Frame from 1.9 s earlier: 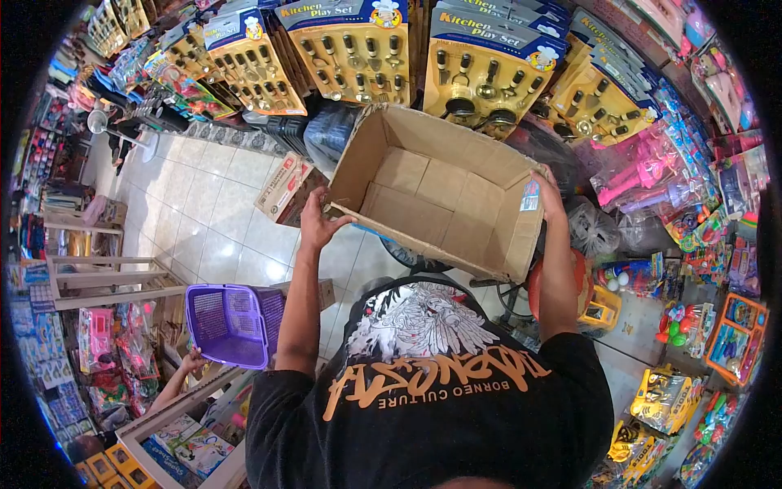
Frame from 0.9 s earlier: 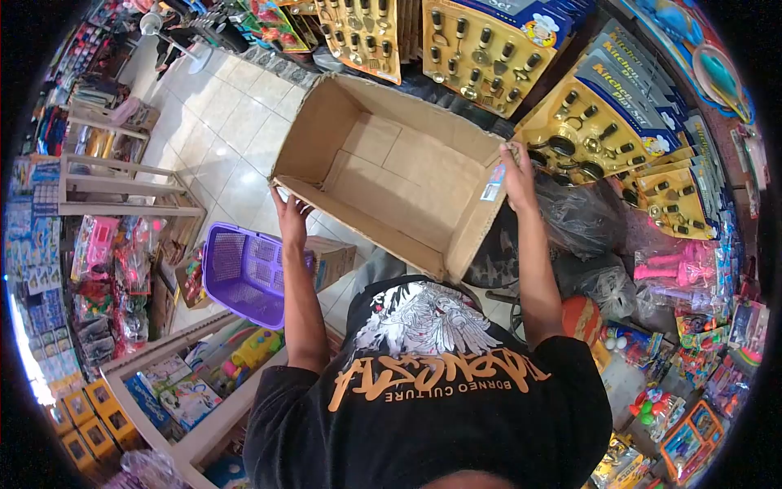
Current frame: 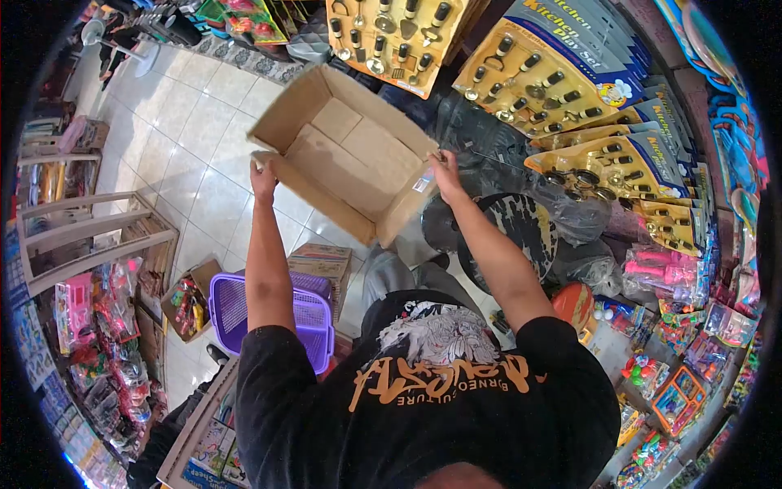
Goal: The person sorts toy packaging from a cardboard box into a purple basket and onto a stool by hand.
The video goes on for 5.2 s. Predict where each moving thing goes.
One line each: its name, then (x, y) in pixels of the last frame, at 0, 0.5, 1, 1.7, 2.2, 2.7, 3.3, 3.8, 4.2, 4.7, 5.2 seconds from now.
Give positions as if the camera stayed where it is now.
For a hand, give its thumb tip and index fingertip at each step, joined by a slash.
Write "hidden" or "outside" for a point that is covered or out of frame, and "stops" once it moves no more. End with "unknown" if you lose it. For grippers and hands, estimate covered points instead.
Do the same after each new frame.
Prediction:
purple plastic basket: (271, 322) (271, 322) (271, 322) (275, 311) (277, 328) (389, 365) (542, 392) (552, 376) (578, 348) (591, 329) (590, 329)
left hand: (269, 160)/(251, 153) (284, 196)/(271, 200) (295, 318)/(290, 312) (274, 345)/(270, 341) (284, 369)/(268, 366) (287, 409)/(282, 384) (504, 407)/(513, 389) (560, 346)/(551, 345) (591, 313)/(580, 313) (605, 295)/(595, 289) (601, 292)/(595, 286)
right hand: (430, 154)/(441, 150) (437, 176)/(450, 163) (381, 277)/(386, 267) (326, 336)/(338, 305) (336, 352)/(337, 329) (463, 386)/(463, 374) (556, 413)/(552, 406) (548, 414)/(542, 407) (573, 391)/(565, 385) (586, 370)/(577, 365) (586, 368)/(581, 367)

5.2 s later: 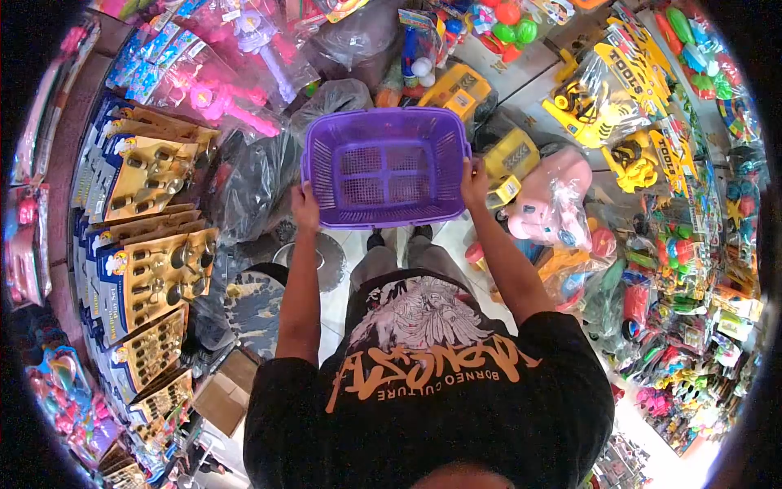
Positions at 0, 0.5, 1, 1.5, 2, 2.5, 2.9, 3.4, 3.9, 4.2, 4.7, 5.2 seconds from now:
left hand: (305, 184)/(305, 187) (311, 180)/(311, 181) (305, 189)/(308, 192) (307, 201)/(306, 202) (298, 221)/(316, 217) (360, 278)/(358, 280) (345, 264)/(340, 264) (372, 328)/(369, 324) (377, 373)/(375, 369) (336, 443)/(333, 442) (355, 481)/(359, 476) (353, 477)/(351, 470)
right hand: (468, 161)/(470, 163) (465, 160)/(468, 165) (459, 161)/(461, 168) (464, 185)/(464, 180) (472, 199)/(456, 196) (434, 279)/(431, 278) (424, 277)/(425, 272) (428, 304)/(428, 300) (416, 320)/(418, 314) (381, 328)/(384, 319) (290, 439)/(286, 431) (292, 452)/(283, 439)

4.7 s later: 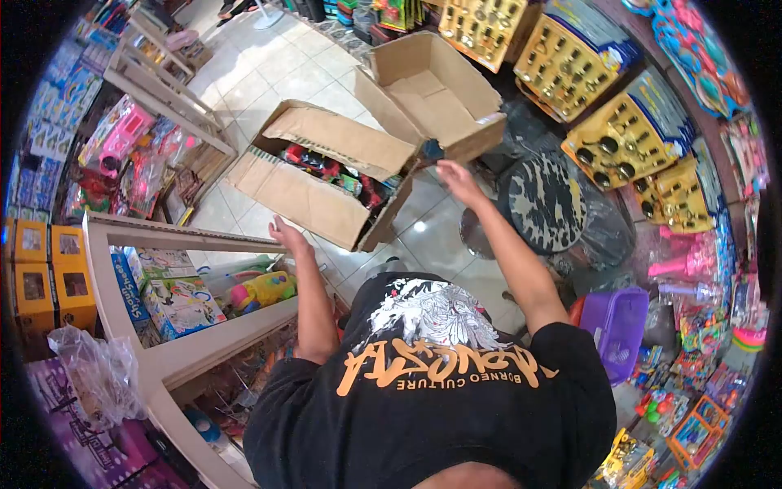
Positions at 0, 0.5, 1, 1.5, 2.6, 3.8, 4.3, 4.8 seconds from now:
flapped cardboard box of toys: (324, 174) (331, 178) (328, 184) (329, 186) (328, 192) (499, 243) (582, 213) (581, 181)
left hand: (275, 218)/(272, 222) (280, 216)/(281, 211) (281, 219)/(290, 210) (290, 210)/(291, 207) (265, 230)/(270, 210) (464, 268)/(473, 242) (576, 203)/(572, 173) (579, 209)/(571, 180)
right hand: (438, 170)/(437, 164) (372, 143)/(379, 135) (345, 136)/(344, 126) (343, 146)/(339, 128) (343, 169)/(343, 142) (579, 320)/(598, 276) (630, 241)/(632, 216) (626, 181)/(631, 170)

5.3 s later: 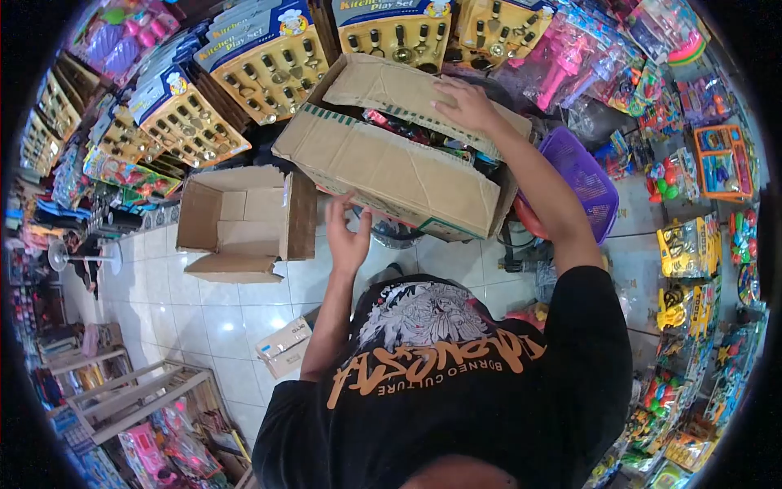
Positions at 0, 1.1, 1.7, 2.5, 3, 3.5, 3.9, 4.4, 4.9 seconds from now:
flapped cardboard box of toys: (401, 147) (418, 135) (419, 134) (403, 129) (389, 123) (399, 133) (397, 161) (403, 167) (410, 148)
left hand: (371, 213)/(354, 191) (389, 154)/(358, 114) (369, 121)/(369, 91) (321, 55)/(317, 55) (316, 112)/(310, 99) (332, 177)/(327, 126) (298, 211)/(303, 193) (330, 291)/(339, 255) (349, 229)/(347, 203)
right hand: (433, 111)/(436, 84) (485, 124)/(478, 99) (488, 123)/(483, 101) (488, 74)/(504, 62) (461, 125)/(468, 104) (460, 163)/(469, 126) (508, 200)/(523, 185) (507, 264)/(520, 257) (474, 218)/(483, 201)

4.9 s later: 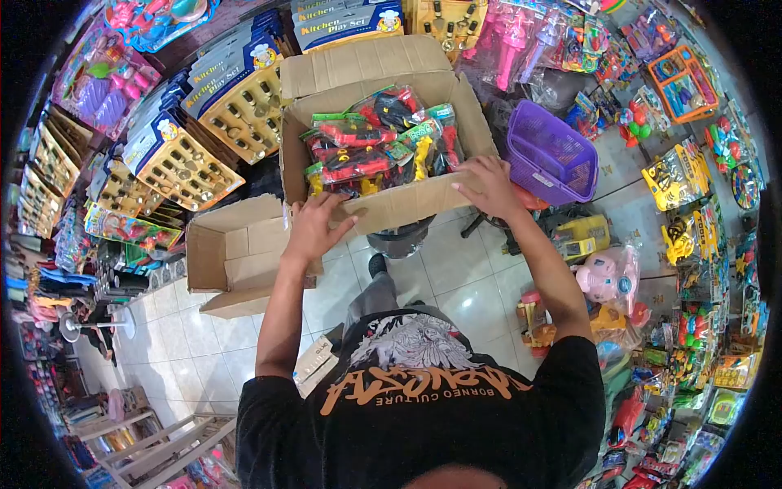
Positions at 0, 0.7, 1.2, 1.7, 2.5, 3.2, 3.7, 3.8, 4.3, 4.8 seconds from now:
bagged red and black toy frog: (353, 132) (347, 132) (334, 126) (331, 117) (426, 96) (456, 107) (479, 104) (488, 104) (523, 146) (567, 206)
bagged red and black toy frog: (392, 109) (392, 109) (392, 109) (392, 109) (392, 109) (395, 115) (386, 85) (379, 81) (423, 107) (529, 172)
left hand: (351, 221)/(344, 198) (342, 138)/(316, 121) (326, 131)/(300, 119) (314, 134)/(296, 104) (384, 100)/(391, 86) (383, 115)/(367, 116) (364, 87)/(356, 86) (356, 81)/(351, 82) (419, 92)/(442, 89) (527, 147)/(545, 153)
right hand: (460, 187)/(464, 170) (362, 154)/(368, 124) (355, 154)/(353, 128) (356, 164)/(352, 129) (427, 114)/(447, 101) (456, 124)/(469, 115) (500, 124)/(499, 113) (513, 127)/(505, 114) (551, 181)/(543, 156) (580, 229)/(567, 208)

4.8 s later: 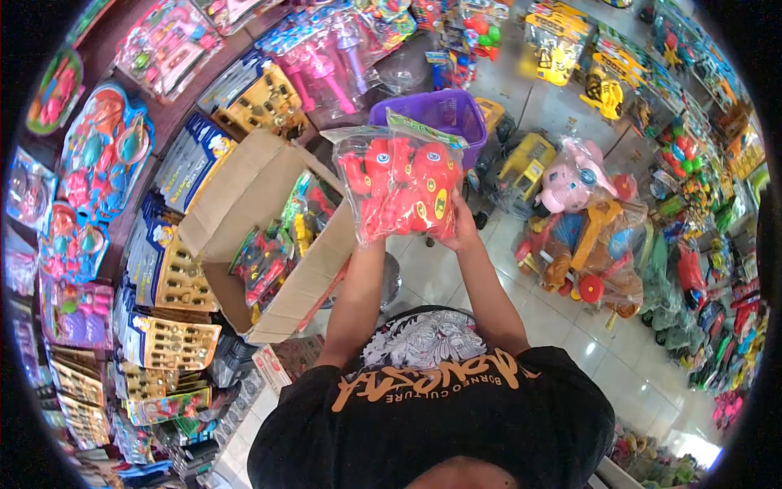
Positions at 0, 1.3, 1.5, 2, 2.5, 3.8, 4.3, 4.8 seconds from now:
purple plastic basket: (437, 122) (437, 122) (437, 122) (437, 122) (437, 122) (427, 135) stops
bagged red and black toy frog: (433, 177) (483, 107) (461, 101) (442, 101) (441, 121) (446, 141) stops
bagged red and black toy frog: (376, 181) (442, 101) hidden hidden hidden hidden hidden hidden
left hand: (349, 167)/(378, 152) (436, 102)/(445, 106) (433, 102)/(434, 101) (435, 112)/(422, 110) (436, 136)/(428, 139) (446, 147)/(433, 148) (446, 139)/(432, 145) (418, 116)/(419, 120)
right hand: (454, 188)/(433, 179) (499, 117)/(501, 114) (479, 110)/(482, 106) (453, 103)/(460, 98) (449, 120)/(464, 114) (470, 123)/(474, 116) (469, 117)/(478, 116) (501, 139)/(495, 142)

